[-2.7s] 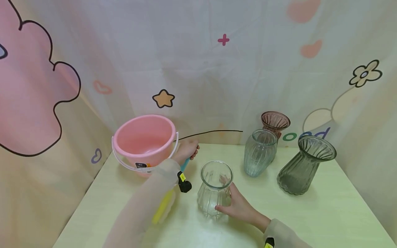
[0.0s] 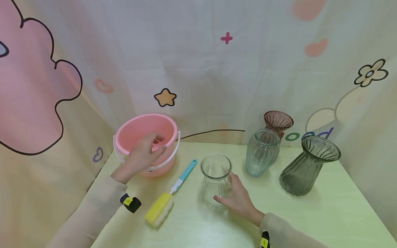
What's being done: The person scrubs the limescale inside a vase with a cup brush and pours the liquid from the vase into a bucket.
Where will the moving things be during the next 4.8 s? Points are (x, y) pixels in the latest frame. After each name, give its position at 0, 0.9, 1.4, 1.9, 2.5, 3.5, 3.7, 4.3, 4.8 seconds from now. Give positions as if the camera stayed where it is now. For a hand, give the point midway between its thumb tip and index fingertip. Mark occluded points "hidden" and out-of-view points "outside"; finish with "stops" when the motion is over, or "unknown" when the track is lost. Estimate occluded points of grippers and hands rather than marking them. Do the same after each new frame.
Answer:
clear tapered glass vase: (216, 183) (199, 130) (188, 112) (179, 109) (182, 109) (202, 136) (207, 139) (212, 148) (211, 146)
left hand: (169, 142) (122, 138) (124, 140) (124, 140) (123, 140) (198, 143) (204, 146) (207, 152) (206, 150)
right hand: (219, 179) (207, 132) (196, 112) (188, 109) (191, 113) (207, 137) (211, 141) (215, 147) (213, 148)

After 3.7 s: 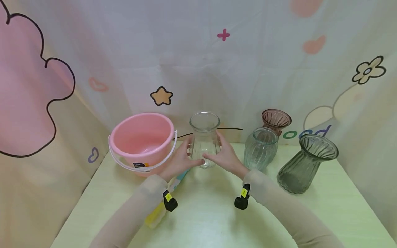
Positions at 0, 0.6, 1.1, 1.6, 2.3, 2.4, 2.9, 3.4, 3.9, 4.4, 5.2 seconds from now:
clear tapered glass vase: (205, 138) (209, 147) (208, 145) stops
pale blue rounded ribbed glass vase: (261, 150) (261, 150) (261, 150) (261, 150) (261, 150) (261, 150) (261, 150) (261, 150) (260, 153) (250, 161) (217, 176)
left hand: (201, 145) (205, 151) (204, 149) (202, 149) (211, 165) (216, 167) (239, 157) (247, 148) (250, 148) (240, 157) (210, 172)
right hand: (208, 140) (213, 146) (211, 147) (213, 145) (239, 167) (247, 166) (268, 159) (266, 152) (264, 152) (255, 160) (226, 174)

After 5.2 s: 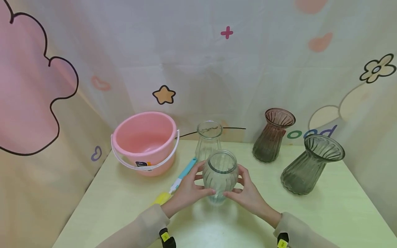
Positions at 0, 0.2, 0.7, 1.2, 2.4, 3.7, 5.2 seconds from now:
yellow sponge cup brush with blue handle: (173, 189) (173, 189) (173, 189) (173, 189) (172, 190) (173, 179) (217, 149)
left hand: (212, 172) (210, 172) (209, 175) (197, 166) (191, 161) (189, 145) (214, 99)
right hand: (228, 174) (227, 175) (226, 177) (225, 177) (221, 178) (220, 180) (219, 182)

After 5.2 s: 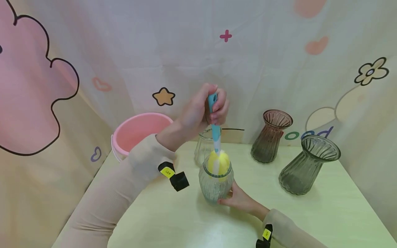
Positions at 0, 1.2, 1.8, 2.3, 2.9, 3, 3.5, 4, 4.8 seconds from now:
yellow sponge cup brush with blue handle: (218, 146) (217, 176) (218, 166) (217, 157) (218, 171) (219, 173) (218, 177) (217, 176) (219, 159)
left hand: (214, 100) (219, 144) (215, 128) (213, 117) (219, 136) (220, 139) (223, 148) (219, 147) (220, 120)

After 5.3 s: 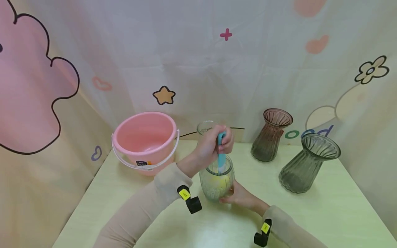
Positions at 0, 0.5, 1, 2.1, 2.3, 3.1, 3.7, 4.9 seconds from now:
left hand: (224, 136) (219, 143) (219, 126) (220, 145) (221, 145) (218, 141) (219, 126) (219, 131)

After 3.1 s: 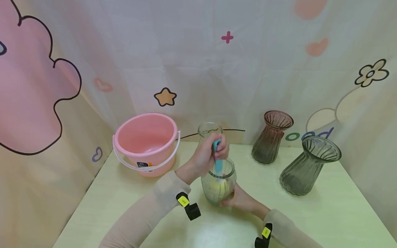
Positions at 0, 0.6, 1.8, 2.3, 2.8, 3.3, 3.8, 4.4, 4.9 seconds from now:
yellow sponge cup brush with blue handle: (219, 174) (222, 165) (221, 169) (221, 167) (220, 176) (219, 177) (221, 173) (221, 166) (219, 176)
left hand: (219, 142) (220, 127) (221, 132) (220, 127) (224, 145) (223, 147) (222, 139) (218, 127) (221, 143)

